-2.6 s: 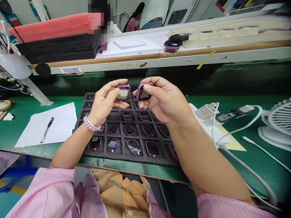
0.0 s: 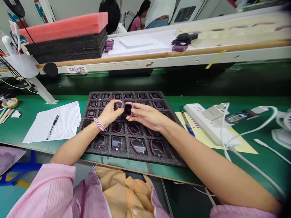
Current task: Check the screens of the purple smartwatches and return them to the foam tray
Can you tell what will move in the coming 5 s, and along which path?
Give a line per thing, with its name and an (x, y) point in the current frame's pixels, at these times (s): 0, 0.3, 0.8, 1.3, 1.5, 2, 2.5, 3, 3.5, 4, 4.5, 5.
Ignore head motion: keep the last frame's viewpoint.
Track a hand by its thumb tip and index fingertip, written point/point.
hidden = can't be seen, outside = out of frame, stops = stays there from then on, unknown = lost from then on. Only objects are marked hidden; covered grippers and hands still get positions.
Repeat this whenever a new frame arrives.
purple smartwatch: (118, 107) (120, 108) (119, 107) (120, 108) (120, 108) (119, 108) (120, 108) (120, 109) (121, 108) (120, 107) (123, 107) (125, 108)
purple smartwatch: (128, 109) (129, 112) (131, 110) (131, 111) (132, 111) (133, 110) (133, 111) (133, 111) (132, 112) (133, 109) (136, 108) (138, 109)
right hand: (127, 111)/(125, 106) (130, 113)/(126, 106) (134, 113)/(128, 104) (134, 114)/(128, 105) (135, 114)/(129, 104) (135, 114)/(130, 104) (135, 114)/(129, 105) (135, 115)/(129, 105) (134, 115)/(129, 105) (134, 110)/(129, 103) (136, 109)/(133, 102) (136, 114)/(133, 103)

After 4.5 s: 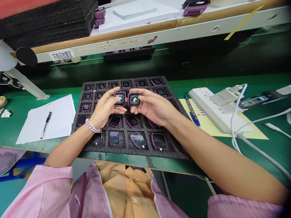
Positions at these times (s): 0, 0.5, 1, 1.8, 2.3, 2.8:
left hand: (120, 97)/(119, 88) (124, 104)/(121, 92) (124, 105)/(121, 93) (122, 99)/(123, 94) (124, 104)/(125, 95) (124, 104)/(123, 95)
right hand: (134, 100)/(130, 91) (134, 106)/(131, 93) (132, 105)/(131, 93) (133, 101)/(132, 94) (132, 104)/(133, 95) (133, 106)/(131, 95)

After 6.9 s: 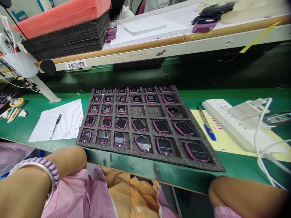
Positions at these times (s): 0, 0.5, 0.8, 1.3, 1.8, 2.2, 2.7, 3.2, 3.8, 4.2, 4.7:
purple smartwatch: hidden hidden hidden (134, 76) (139, 76) (141, 77) (134, 74) (128, 77) (129, 73) (130, 74) (132, 74)
purple smartwatch: hidden hidden hidden (166, 70) (168, 71) (169, 72) (162, 71) (159, 73) (164, 72) (162, 72) (160, 75)

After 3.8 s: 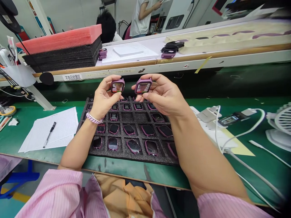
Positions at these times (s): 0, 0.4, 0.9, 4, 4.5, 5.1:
purple smartwatch: (118, 87) (119, 87) (120, 88) (110, 81) (121, 90) (126, 91)
purple smartwatch: (143, 87) (142, 87) (141, 89) (154, 80) (136, 89) (140, 89)
left hand: (127, 93)/(119, 78) (129, 93)/(121, 78) (129, 94)/(122, 80) (111, 86)/(106, 67) (127, 96)/(122, 79) (125, 96)/(127, 80)
right hand: (137, 97)/(140, 80) (136, 97)/(138, 81) (138, 93)/(137, 83) (163, 70)/(149, 73) (133, 98)/(134, 79) (133, 93)/(136, 82)

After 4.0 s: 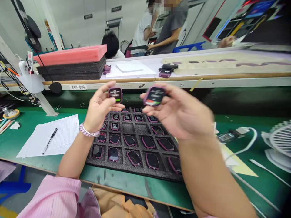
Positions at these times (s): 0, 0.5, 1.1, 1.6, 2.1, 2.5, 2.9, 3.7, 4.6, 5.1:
purple smartwatch: (115, 94) (124, 102) (129, 103) (126, 102) stops
purple smartwatch: (155, 96) (139, 103) (142, 103) (141, 103) stops
left hand: (116, 99)/(112, 82) (130, 109)/(126, 93) (128, 108)/(130, 94) (125, 108)/(128, 93) (127, 109)/(126, 92) (131, 109)/(126, 93) stops
right hand: (162, 89)/(150, 90) (136, 110)/(136, 94) (135, 106)/(138, 97) (139, 111)/(139, 96) (138, 112)/(139, 93) (138, 111)/(138, 94) stops

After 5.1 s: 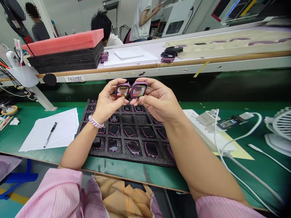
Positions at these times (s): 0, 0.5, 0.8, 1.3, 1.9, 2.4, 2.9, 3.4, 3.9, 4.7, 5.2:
purple smartwatch: (123, 91) (122, 91) (124, 90) (123, 92) (125, 98) (127, 117) (128, 118) (128, 118) (128, 118) (128, 118) hidden
purple smartwatch: (139, 90) (138, 90) (139, 90) (140, 94) (144, 96) (141, 117) (142, 118) (142, 118) (142, 118) (142, 118) hidden
purple smartwatch: hidden hidden hidden hidden hidden (85, 128) (87, 129) (108, 86) (118, 65) (114, 98) (112, 119)
purple smartwatch: hidden hidden hidden hidden hidden hidden (157, 118) (137, 84) (135, 55) (134, 94) (131, 119)
left hand: (130, 98)/(125, 82) (130, 98)/(125, 83) (131, 99)/(125, 82) (120, 91)/(124, 83) (128, 107)/(127, 92) (131, 122)/(130, 110) (89, 126)/(84, 127) (115, 80)/(110, 83) (124, 69)/(123, 54) (118, 102)/(118, 91) (119, 122)/(117, 111)
right hand: (135, 100)/(136, 82) (133, 99)/(135, 82) (135, 101)/(136, 81) (133, 93)/(136, 87) (144, 102)/(140, 89) (140, 122)/(137, 112) (151, 119)/(156, 120) (136, 80)/(136, 81) (137, 55)/(131, 51) (135, 94)/(132, 85) (134, 120)/(129, 111)

